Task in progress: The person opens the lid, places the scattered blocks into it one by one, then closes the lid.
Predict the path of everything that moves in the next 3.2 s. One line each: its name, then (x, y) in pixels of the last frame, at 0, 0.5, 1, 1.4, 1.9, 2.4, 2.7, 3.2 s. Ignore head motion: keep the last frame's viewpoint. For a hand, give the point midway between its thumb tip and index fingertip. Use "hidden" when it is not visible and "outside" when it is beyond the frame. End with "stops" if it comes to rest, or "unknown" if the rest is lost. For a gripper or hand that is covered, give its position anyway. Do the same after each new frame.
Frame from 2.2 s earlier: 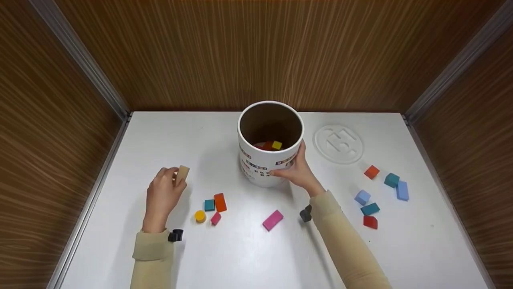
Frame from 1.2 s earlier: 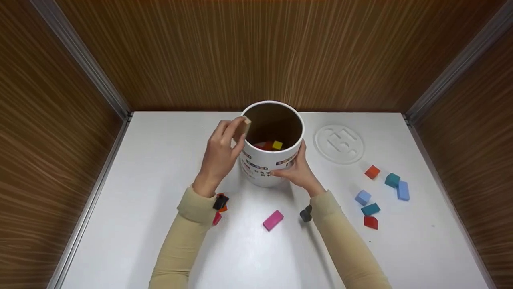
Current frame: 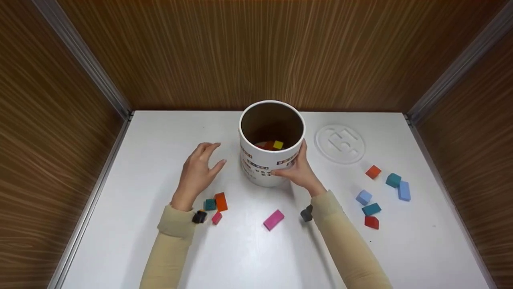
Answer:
yellow cylinder block: hidden (202, 216) (202, 216) (202, 215) (194, 202) (199, 171) (212, 149) (245, 131)
left hand: (228, 151) (205, 182) (213, 203) (213, 206) (202, 200) (208, 170) (221, 149) (251, 131)

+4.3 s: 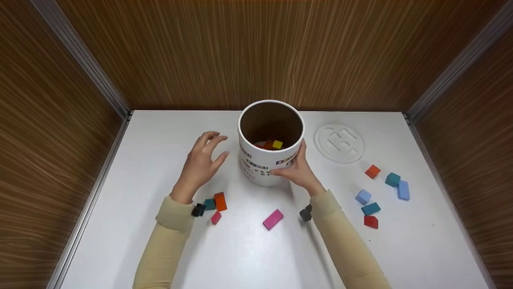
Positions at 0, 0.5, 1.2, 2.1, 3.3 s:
teal cube block: (209, 204) (209, 204) (209, 204) (208, 187) (261, 139)
left hand: (233, 144) (217, 177) (215, 202) (214, 187) (259, 129)

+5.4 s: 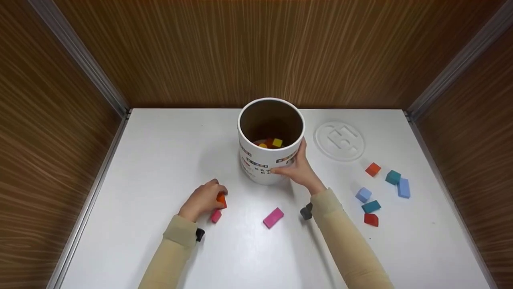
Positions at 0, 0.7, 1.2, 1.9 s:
orange wedge block: (221, 200) (220, 196) (224, 170) (248, 134)
left hand: (230, 198) (228, 193) (233, 169) (255, 133)

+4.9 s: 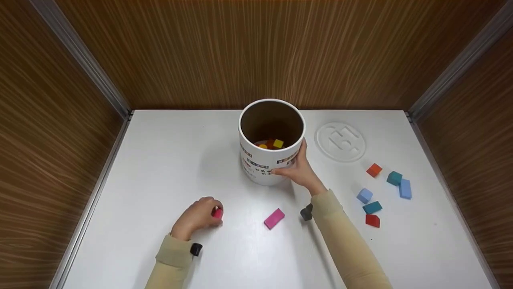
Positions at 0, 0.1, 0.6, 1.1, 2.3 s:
small pinkish-red block: (218, 214) (219, 212) (220, 192) (235, 163) hidden
left hand: (227, 215) (227, 214) (230, 194) (244, 162) (267, 128)

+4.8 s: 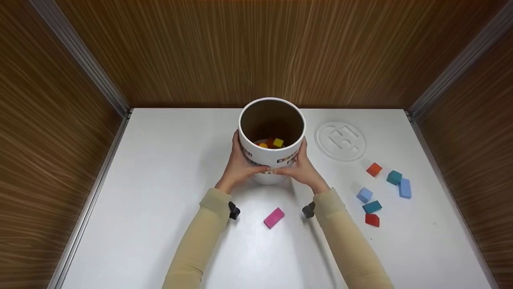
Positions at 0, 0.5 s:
right hand: (291, 148) (305, 151)

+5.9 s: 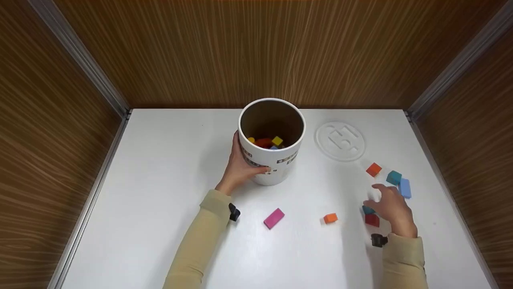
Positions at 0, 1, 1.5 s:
long teal block: (369, 209) (365, 206) (361, 190)
right hand: (372, 193) (371, 206) (364, 191)

